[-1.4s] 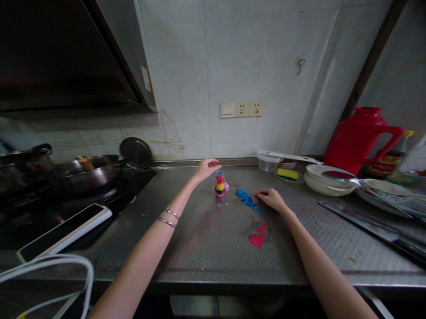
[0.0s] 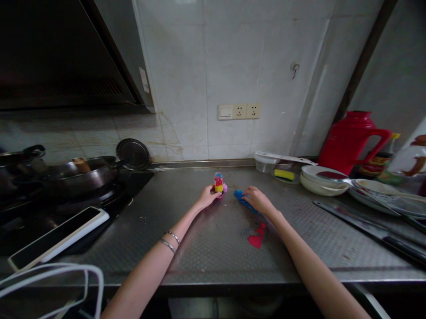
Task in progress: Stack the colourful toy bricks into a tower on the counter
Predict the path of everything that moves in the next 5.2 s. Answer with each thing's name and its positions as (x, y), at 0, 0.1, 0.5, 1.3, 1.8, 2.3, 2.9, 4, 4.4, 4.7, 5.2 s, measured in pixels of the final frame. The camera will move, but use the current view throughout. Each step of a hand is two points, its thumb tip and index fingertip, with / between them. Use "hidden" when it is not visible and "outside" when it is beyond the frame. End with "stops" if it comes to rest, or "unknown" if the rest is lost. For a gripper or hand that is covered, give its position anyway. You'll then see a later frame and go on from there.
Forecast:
right hand: (244, 198)/(242, 196) (243, 196)/(241, 195) (243, 188)/(243, 189) (220, 174)/(219, 173) (218, 171)/(222, 177) unknown

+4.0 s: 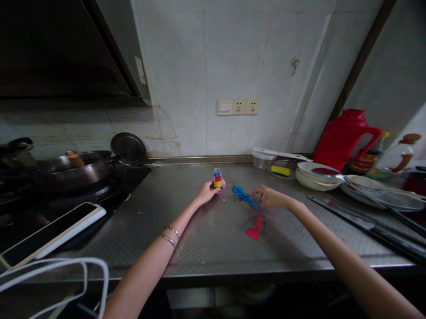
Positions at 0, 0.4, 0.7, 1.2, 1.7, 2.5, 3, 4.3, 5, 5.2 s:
bunch of small blue bands: (252, 202) (252, 202) (250, 199) (248, 194) (247, 193) (221, 165) (218, 171) (218, 171) hidden hidden
right hand: (263, 205)/(253, 197) (258, 205)/(249, 196) (254, 202)/(245, 194) (250, 198)/(246, 196) (251, 195)/(247, 195) (226, 167)/(222, 168) (221, 169)/(216, 171) (216, 161)/(218, 170) (219, 164)/(214, 161) (220, 166)/(213, 161)

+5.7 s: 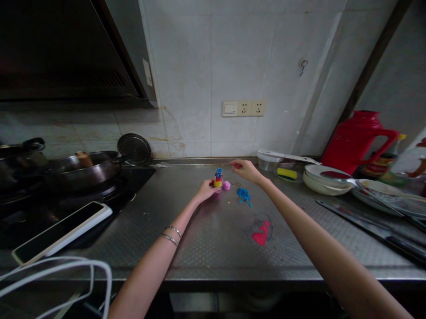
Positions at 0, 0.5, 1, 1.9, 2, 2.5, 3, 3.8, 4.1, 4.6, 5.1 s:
right hand: (235, 169)/(229, 165) (233, 188)/(230, 187) (222, 188)/(221, 187) (224, 170)/(223, 170) (224, 171)/(223, 171) (222, 165)/(224, 175) (217, 168)/(221, 175) (245, 186)/(241, 183) (243, 186)/(240, 185) (240, 195)/(239, 192) (243, 193)/(241, 193)

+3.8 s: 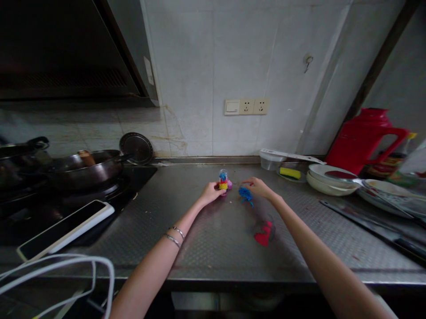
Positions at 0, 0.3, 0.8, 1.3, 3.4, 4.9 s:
bunch of small blue bands: (244, 191) (244, 191) (241, 192) (243, 191) (222, 175) (223, 173)
right hand: (247, 186)/(242, 183) (245, 186)/(242, 184) (242, 195)/(240, 191) (245, 192)/(243, 193) (221, 170)/(222, 172) (223, 164)/(225, 172)

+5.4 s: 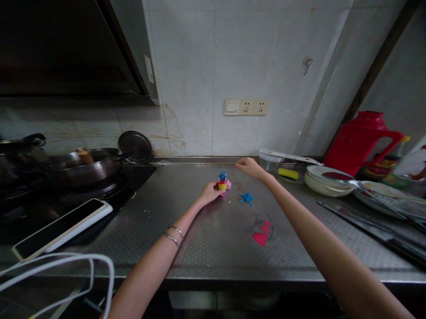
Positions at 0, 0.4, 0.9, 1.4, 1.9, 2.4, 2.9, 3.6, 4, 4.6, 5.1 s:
bunch of small blue bands: (247, 198) (248, 197) (246, 196) (245, 193) (227, 166) (222, 172) (223, 173) (222, 173) hidden hidden hidden
right hand: (235, 166)/(235, 169) (249, 190)/(248, 192) (248, 201)/(245, 199) (248, 194)/(245, 193) (227, 168)/(226, 167) (221, 170)/(221, 169) (223, 163)/(224, 173) (221, 164)/(223, 173) (232, 157)/(229, 168) (232, 191)/(229, 189) (231, 192)/(230, 191)

